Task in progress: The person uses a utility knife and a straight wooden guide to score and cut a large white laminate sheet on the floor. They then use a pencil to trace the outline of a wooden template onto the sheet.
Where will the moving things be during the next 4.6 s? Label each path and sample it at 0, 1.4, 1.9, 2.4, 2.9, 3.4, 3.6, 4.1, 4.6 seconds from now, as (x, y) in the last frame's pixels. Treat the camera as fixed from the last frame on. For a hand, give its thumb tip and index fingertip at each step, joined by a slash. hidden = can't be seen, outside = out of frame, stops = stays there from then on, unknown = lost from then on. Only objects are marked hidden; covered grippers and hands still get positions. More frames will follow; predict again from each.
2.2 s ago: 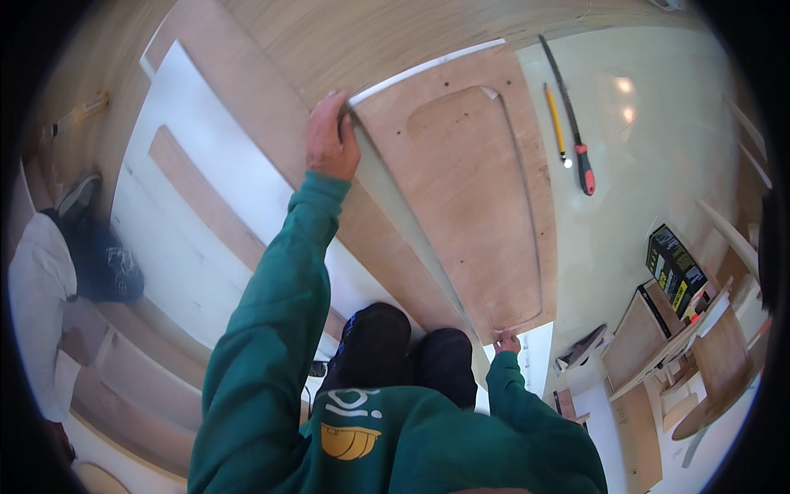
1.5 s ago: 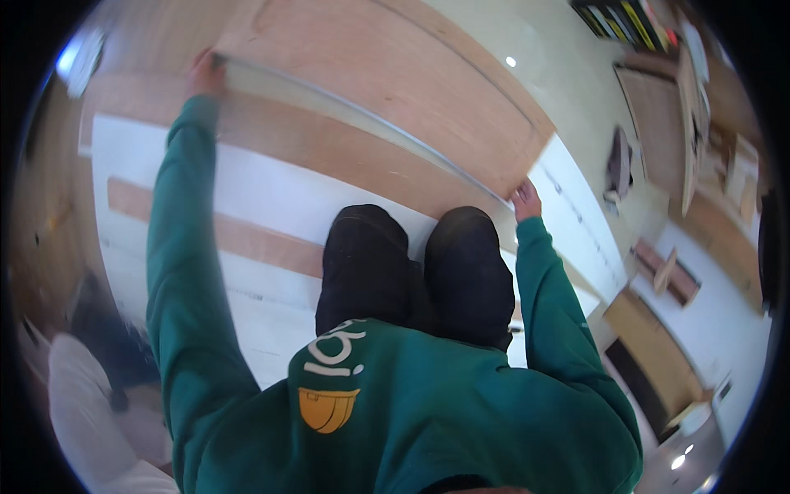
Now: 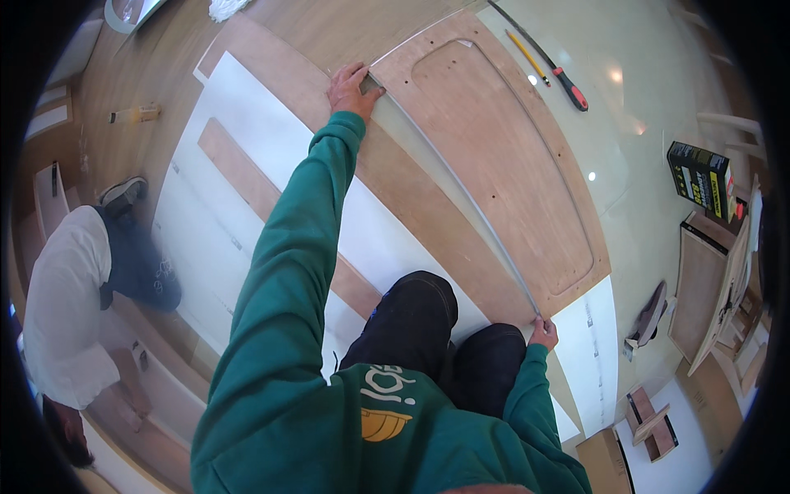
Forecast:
wooden template panel with routed groove: (500, 154) (498, 176) stops
yellow pencil: (527, 57) (527, 57) (527, 57) (527, 57) (620, 178) (573, 331) (565, 323) (576, 299) (579, 300)
left hand: (381, 91)/(367, 70) (345, 81)/(337, 58) (537, 206)/(546, 178) (533, 228)/(540, 197) (533, 214)/(538, 184) (545, 228)/(553, 200) (553, 248)/(559, 219) unknown
right hand: (539, 317)/(543, 317) (530, 321)/(533, 317) (581, 279)/(583, 272) (530, 84)/(529, 76) (608, 192)/(612, 184) (570, 338)/(570, 333) (554, 332)/(558, 325) (564, 311)/(570, 303) (564, 315)/(571, 307)

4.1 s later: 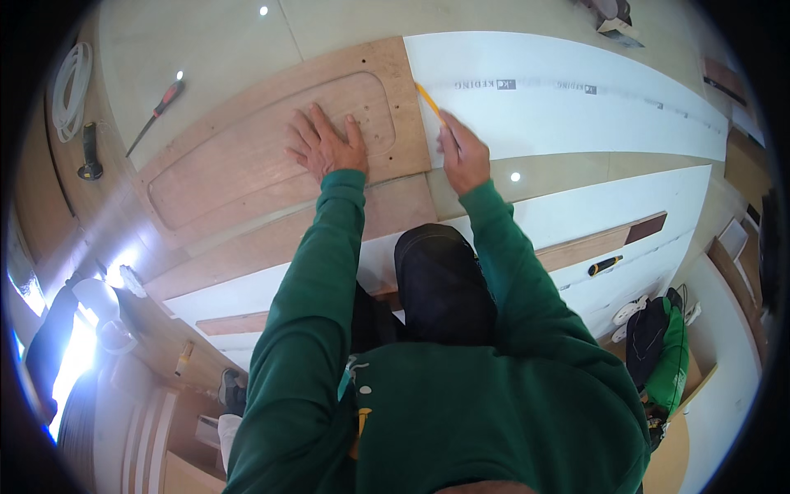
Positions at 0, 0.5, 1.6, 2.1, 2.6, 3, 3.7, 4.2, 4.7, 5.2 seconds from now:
wooden template panel with routed groove: (281, 142) (281, 142) (281, 142) (281, 142) (281, 142) (270, 134) (280, 133) (274, 129) stops
yellow pencil: (432, 105) (431, 104) (421, 58) (482, 226) (465, 237) (457, 106) (447, 86) (443, 88) (440, 87) (453, 85)
right hand: (445, 129)/(443, 111) (447, 134)/(443, 117) (440, 92)/(436, 76) (485, 268)/(477, 250) (452, 272)/(451, 252) (425, 141)/(442, 119) (392, 122)/(436, 99) (391, 123)/(431, 100) (391, 126)/(430, 102) (400, 115)/(441, 93)

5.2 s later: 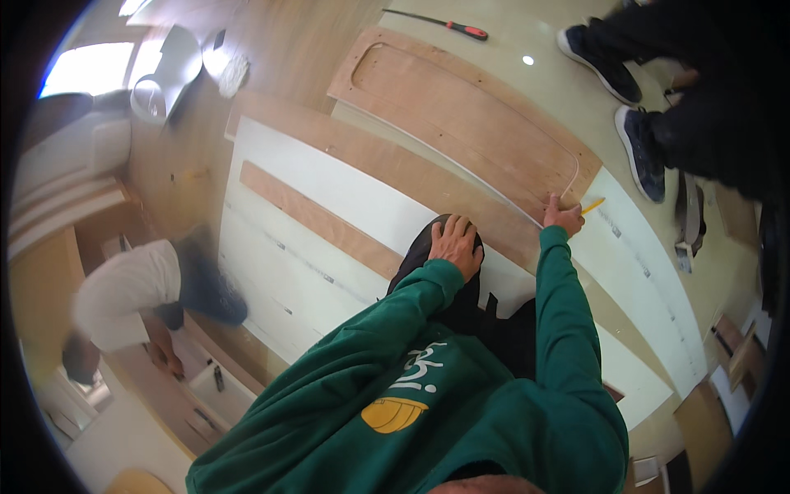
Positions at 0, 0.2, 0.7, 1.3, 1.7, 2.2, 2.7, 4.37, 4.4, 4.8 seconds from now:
wooden template panel with routed groove: (469, 121) (476, 117) (485, 114) (495, 122) (510, 144) (613, 252) (624, 264) stops
yellow pencil: (591, 207) (595, 211) (610, 218) (618, 234) (621, 239) (683, 355) (613, 346) hidden hidden hidden
left hand: (479, 250)/(474, 228) (482, 248)/(477, 229) (416, 198)/(404, 189) (377, 194)/(357, 180) (358, 190)/(345, 177) (424, 242)/(416, 229) (542, 207)/(543, 185) (546, 248)/(553, 232) stops
right hand: (552, 195)/(578, 206) (558, 195)/(581, 207) (578, 199)/(594, 210) (591, 213)/(594, 222) (595, 228)/(604, 240) (663, 339)/(669, 344) (622, 314)/(605, 328) (630, 302)/(622, 311) stops

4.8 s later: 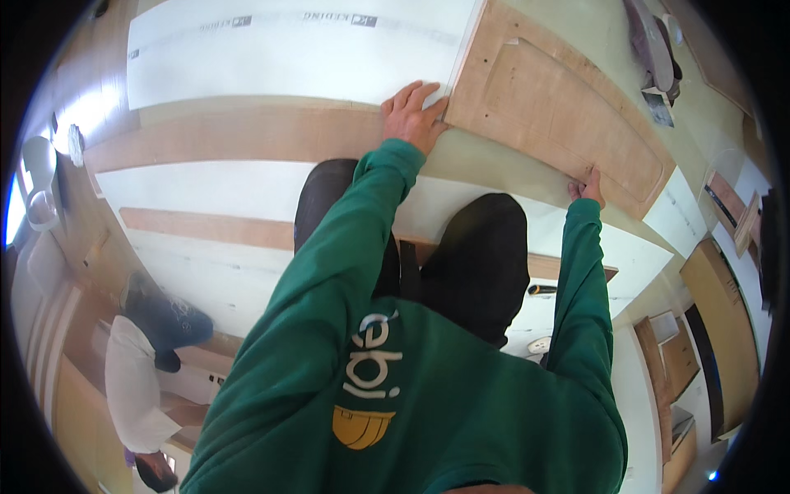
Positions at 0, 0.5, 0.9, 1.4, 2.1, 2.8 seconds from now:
left hand: (443, 128)/(444, 101) (391, 154)/(387, 126) (376, 178)/(370, 148) (428, 152)/(417, 113) (411, 101)/(399, 88) (397, 95)/(382, 81)
right hand: (596, 169)/(588, 183) (512, 304)/(525, 303) (488, 319)/(493, 316) (532, 303)/(539, 299) (633, 212)/(639, 211) (633, 211)/(636, 211)

